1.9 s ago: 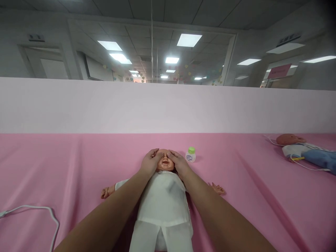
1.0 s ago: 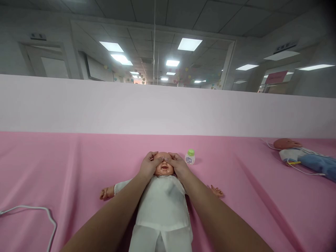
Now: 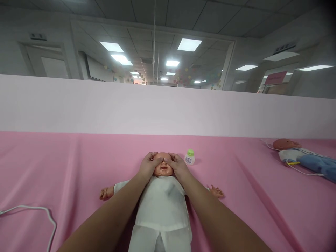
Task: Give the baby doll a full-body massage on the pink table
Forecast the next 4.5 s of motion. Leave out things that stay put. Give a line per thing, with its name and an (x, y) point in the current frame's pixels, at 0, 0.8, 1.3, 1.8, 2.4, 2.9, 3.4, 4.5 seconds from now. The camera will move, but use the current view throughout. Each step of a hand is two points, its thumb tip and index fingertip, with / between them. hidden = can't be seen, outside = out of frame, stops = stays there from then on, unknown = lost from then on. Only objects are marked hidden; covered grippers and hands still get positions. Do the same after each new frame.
left hand: (162, 158)/(159, 154) (162, 158)/(159, 154) (158, 155)/(159, 154) (163, 159)/(159, 155) (158, 156)/(159, 155) (164, 158)/(159, 155) (159, 158)/(159, 155) (165, 168)/(163, 154)

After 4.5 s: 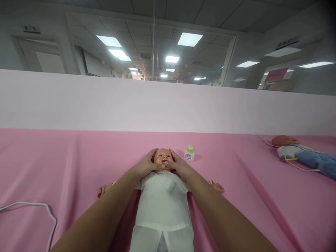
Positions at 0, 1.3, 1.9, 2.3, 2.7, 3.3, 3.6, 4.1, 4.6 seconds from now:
left hand: (165, 165)/(162, 150) (162, 157)/(156, 148) (161, 156)/(156, 148) (163, 159)/(157, 148) (156, 153)/(155, 148) (163, 159)/(156, 148) (159, 155)/(155, 148) (163, 157)/(157, 148) (161, 157)/(155, 148)

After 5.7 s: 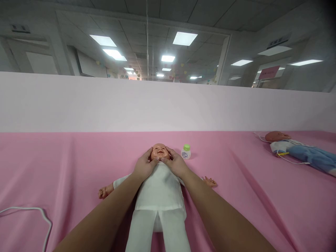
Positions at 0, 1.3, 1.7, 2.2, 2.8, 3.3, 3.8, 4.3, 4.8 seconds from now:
right hand: (162, 159)/(165, 147) (165, 153)/(165, 146) (162, 157)/(165, 147) (166, 152)/(165, 147) (162, 159)/(165, 147) (162, 158)/(165, 147) (163, 156)/(165, 147) (161, 159)/(165, 147) (166, 153)/(165, 147)

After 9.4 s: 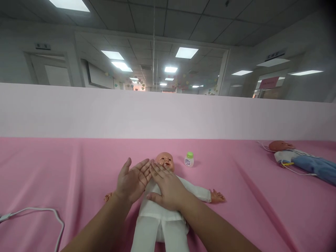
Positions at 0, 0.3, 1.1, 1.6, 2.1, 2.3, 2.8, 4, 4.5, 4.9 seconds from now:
baby doll in white outfit: (161, 206) (161, 206) (161, 206) (161, 206) (161, 206) (161, 206) (161, 206) (165, 198) stops
left hand: (134, 158)/(149, 159) (135, 159)/(149, 160) (134, 159)/(153, 160) (130, 157)/(149, 159) (141, 160)/(159, 162) (135, 158)/(152, 161) (155, 180)/(162, 172) (170, 235)/(179, 207) (159, 186)/(160, 174) (158, 185)/(159, 174)
right hand: (146, 197)/(149, 167) (141, 210)/(141, 175) (138, 208)/(142, 172) (143, 204)/(146, 170) (145, 197)/(150, 166) (144, 201)/(148, 169) (162, 209)/(155, 182) (178, 197)/(172, 180) (177, 197)/(173, 178) (171, 244)/(154, 209)

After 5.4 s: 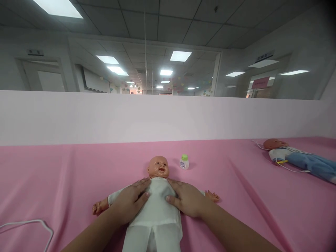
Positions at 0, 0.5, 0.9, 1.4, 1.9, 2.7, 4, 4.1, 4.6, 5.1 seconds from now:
baby doll in white outfit: (156, 206) (158, 205) (155, 206) (157, 206) (157, 206) (156, 206) (155, 207) (155, 207) (156, 206) (157, 199)
left hand: (150, 195)/(153, 182) (162, 208)/(169, 192) (149, 189)/(149, 179) (150, 189)/(149, 180) (164, 237)/(175, 219) (151, 192)/(150, 178) (150, 194)/(155, 182) (144, 190)/(150, 180) (136, 194)/(147, 189) (137, 189)/(138, 184)
right hand: (167, 200)/(165, 180) (168, 203)/(165, 180) (164, 220)/(156, 196) (164, 207)/(162, 183) (169, 199)/(166, 180) outside/(143, 229) (172, 202)/(166, 182) (176, 200)/(170, 185) (182, 188)/(186, 186) (180, 181)/(187, 183)

